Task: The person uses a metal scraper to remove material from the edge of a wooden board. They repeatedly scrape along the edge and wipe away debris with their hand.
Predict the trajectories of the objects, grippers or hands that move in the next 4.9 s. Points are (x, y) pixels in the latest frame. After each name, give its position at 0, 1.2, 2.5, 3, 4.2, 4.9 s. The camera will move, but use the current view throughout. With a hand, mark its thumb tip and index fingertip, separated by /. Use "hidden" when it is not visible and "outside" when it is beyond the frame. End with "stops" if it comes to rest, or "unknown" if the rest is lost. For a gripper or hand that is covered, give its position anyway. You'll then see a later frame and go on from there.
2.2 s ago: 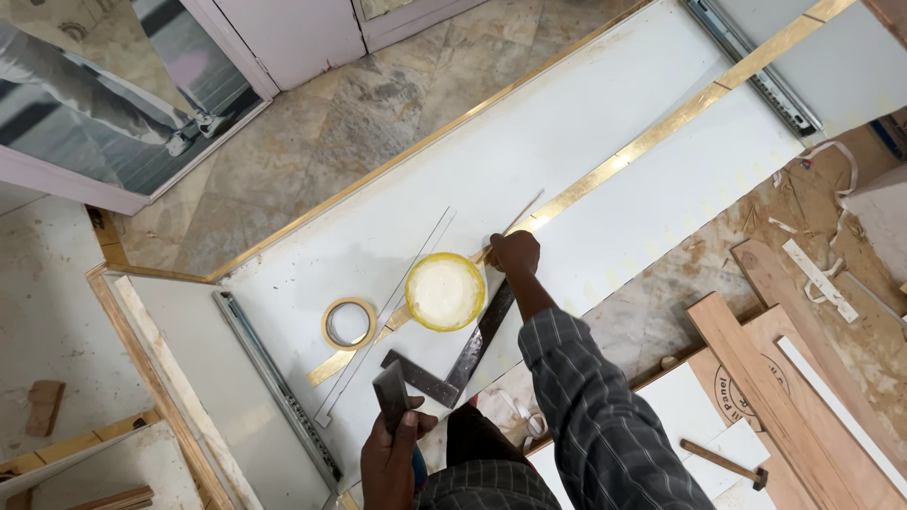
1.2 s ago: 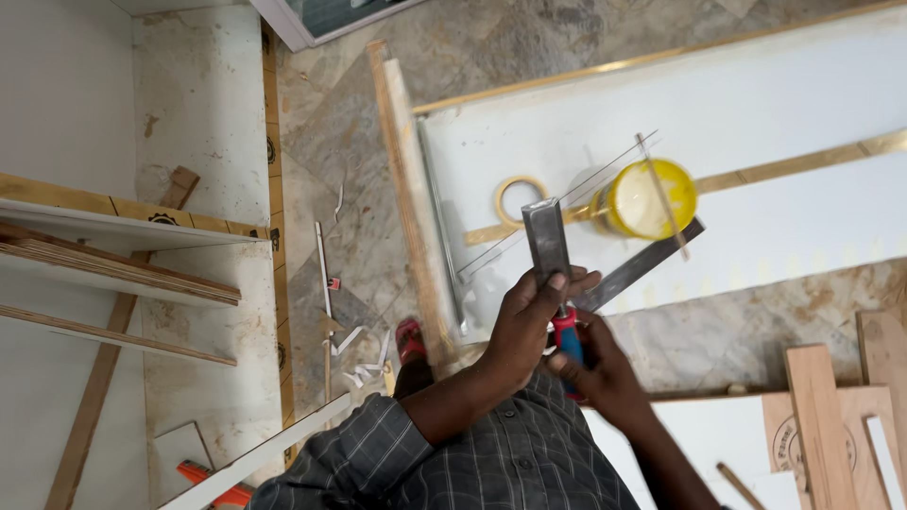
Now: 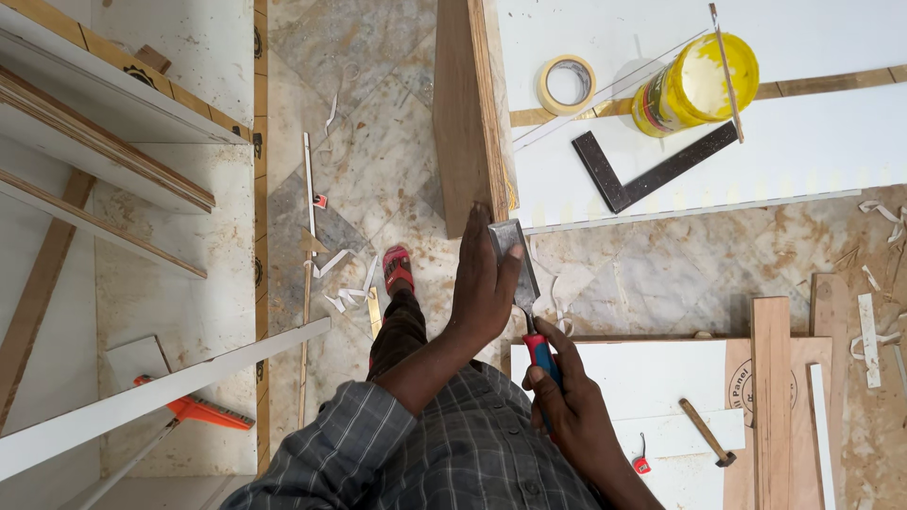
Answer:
wide chisel with red and blue handle: (526, 305) (525, 300) (525, 294) (527, 286) (526, 261) (526, 244)
left hand: (516, 251)/(479, 211) (514, 228)/(481, 192) (508, 228)/(482, 193) (508, 221)/(483, 187) (507, 206)/(483, 172) (507, 193)/(482, 160)
right hand: (537, 369)/(543, 323) (531, 351)/(538, 306) (532, 353)/(536, 307) (536, 346)/(541, 299) (533, 328)/(539, 283) (537, 315)/(543, 270)

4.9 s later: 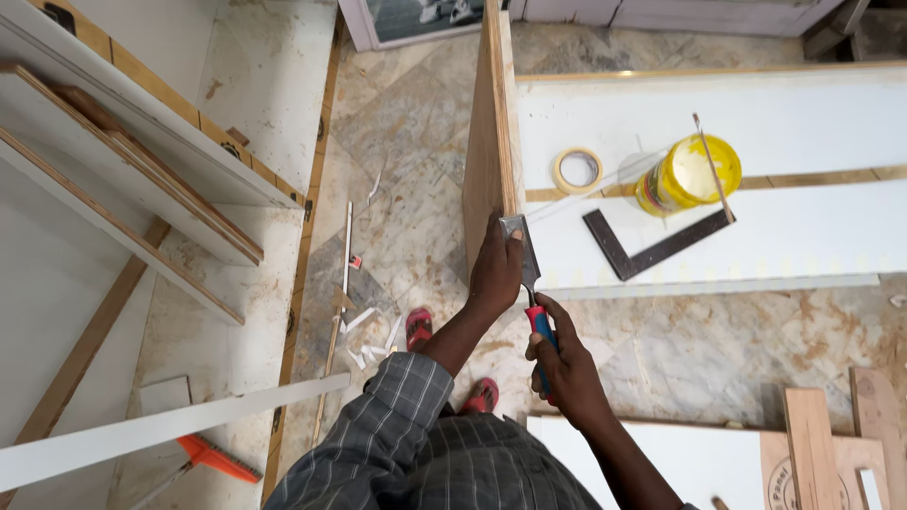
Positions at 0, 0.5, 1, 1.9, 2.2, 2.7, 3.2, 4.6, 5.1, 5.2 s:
wide chisel with red and blue handle: (530, 289) (528, 311) (528, 297) (525, 276) (525, 267) (523, 290) (521, 245) (522, 269) (524, 226) (517, 213)
left hand: (515, 247)/(496, 223) (516, 238)/(494, 215) (516, 237)/(495, 215) (512, 222)/(491, 200) (514, 220)/(492, 200) (512, 212)/(490, 186) (508, 206)/(488, 189) (512, 201)/(490, 180) (507, 180)/(486, 162) (505, 168)/(484, 152)
right hand: (537, 347)/(544, 311) (532, 343)/(538, 307) (530, 339)/(538, 304) (529, 324)/(534, 289) (527, 320)/(533, 285) (526, 308)/(532, 272) (526, 298)/(531, 263) (529, 295)/(534, 261) (527, 268)/(531, 235) (523, 254)/(527, 222)

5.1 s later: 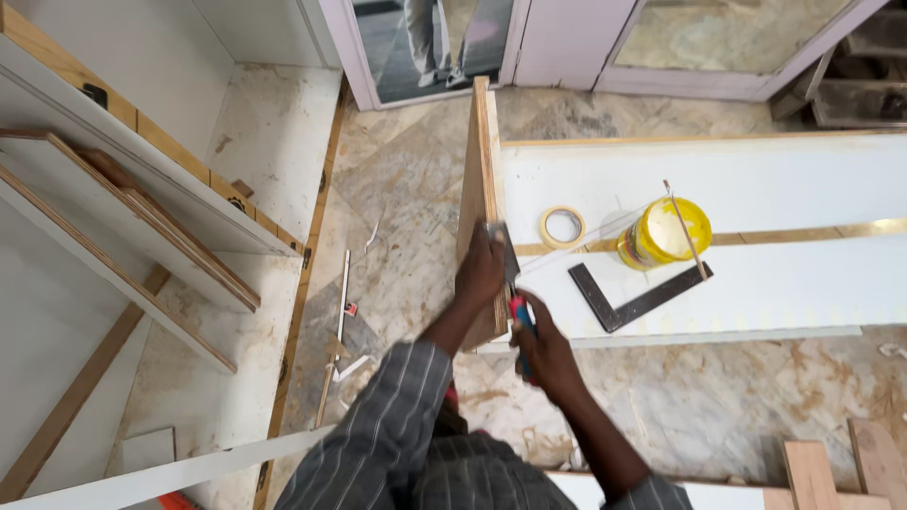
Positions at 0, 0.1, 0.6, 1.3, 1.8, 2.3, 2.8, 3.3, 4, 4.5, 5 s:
wide chisel with red and blue handle: (513, 286) (506, 274) (508, 283) (510, 270) (511, 277) (511, 286) (510, 260) (509, 250) (507, 244) (509, 242) (508, 263)
left hand: (496, 243)/(476, 226) (494, 232)/(474, 217) (495, 241)/(475, 223) (495, 232)/(475, 216) (497, 232)/(474, 215) (496, 228)/(474, 212) (494, 221)/(474, 205) (493, 210)/(472, 197) stops
right hand: (516, 328)/(519, 296) (512, 314)/(515, 283) (511, 325)/(516, 293) (520, 313)/(520, 287) (518, 308)/(519, 279) (515, 301)/(519, 273) (517, 295)/(520, 271) (515, 283)/(517, 259) (513, 280)/(514, 258) (515, 276)/(517, 253) (512, 272)/(515, 247)

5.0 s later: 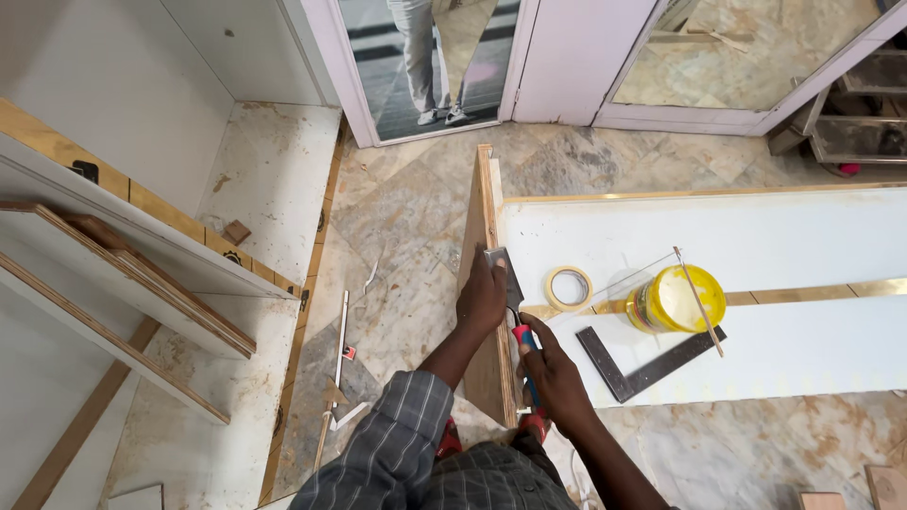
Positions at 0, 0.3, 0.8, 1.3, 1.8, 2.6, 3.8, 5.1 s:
wide chisel with red and blue handle: (516, 312) (516, 296) (513, 293) (511, 269) (513, 261) (512, 262) (511, 252) (506, 238)
left hand: (499, 246)/(476, 228) (500, 246)/(475, 229) (497, 240)/(474, 222) (496, 231)/(476, 214) (497, 221)/(476, 206) (496, 223)/(474, 208) (495, 211)/(475, 198) (492, 188)/(472, 174)
right hand: (521, 330)/(524, 299) (521, 323)/(523, 294) (520, 316)/(522, 287) (520, 308)/(519, 281) (519, 295)/(518, 270) (520, 298)/(520, 273) (516, 286)/(517, 261) (510, 261)/(512, 239)

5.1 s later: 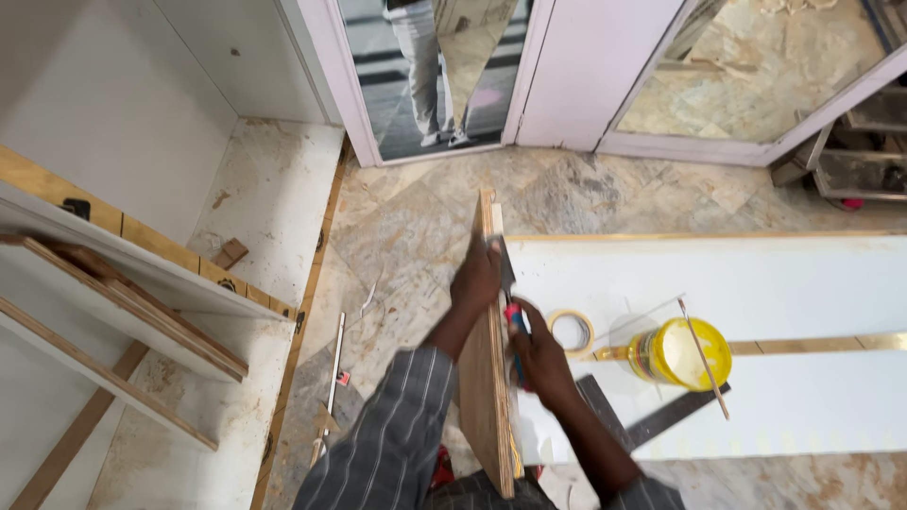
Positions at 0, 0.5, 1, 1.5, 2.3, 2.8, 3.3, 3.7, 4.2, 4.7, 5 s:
wide chisel with red and blue handle: (509, 296) (507, 291) (502, 274) (501, 288) (502, 255) (500, 245) (534, 250) (537, 307) (587, 371) (595, 433) (596, 445)
left hand: (495, 242)/(475, 226) (492, 234)/(474, 219) (491, 234)/(474, 220) (491, 228)/(473, 215) (489, 212)/(472, 200) (489, 204)/(473, 194) (472, 197)/(461, 187) (502, 212)/(506, 220) (479, 207)/(453, 199) (500, 233)/(484, 222) (499, 238)/(477, 242)
right hand: (513, 325)/(515, 299) (507, 309)/(511, 282) (505, 309)/(508, 282) (501, 300)/(507, 276) (504, 284)/(506, 263) (499, 275)/(503, 252) (535, 284)/(541, 258) (542, 351)/(549, 313) (587, 419)/(595, 381) (595, 481)/(605, 443) (598, 498)/(607, 458)

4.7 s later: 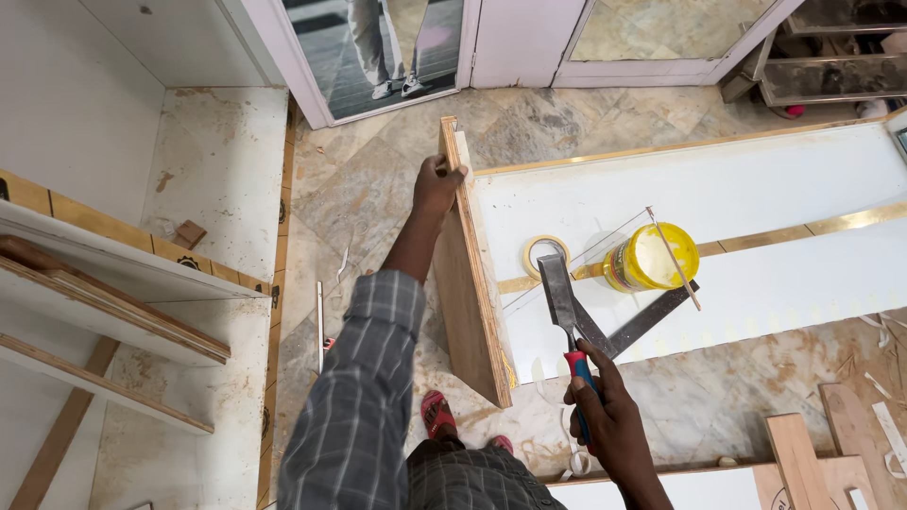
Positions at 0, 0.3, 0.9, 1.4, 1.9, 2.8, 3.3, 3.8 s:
wide chisel with red and blue handle: (571, 337) (573, 347) (558, 354) (560, 388) (548, 491) (547, 501) (546, 489) (544, 496)
left hand: (462, 166)/(444, 157) (460, 170)/(439, 177) (457, 155)/(464, 152) (430, 162)/(427, 179) (507, 465)/(520, 465) (528, 443)/(533, 450) (527, 438)/(532, 455) (528, 434)/(532, 453)
right hand: (576, 378)/(582, 345) (579, 392)/(585, 357) (562, 400)/(569, 364) (571, 438)/(573, 398) outside/(563, 499) outside/(557, 498) outside/(555, 493) outside/(552, 488)

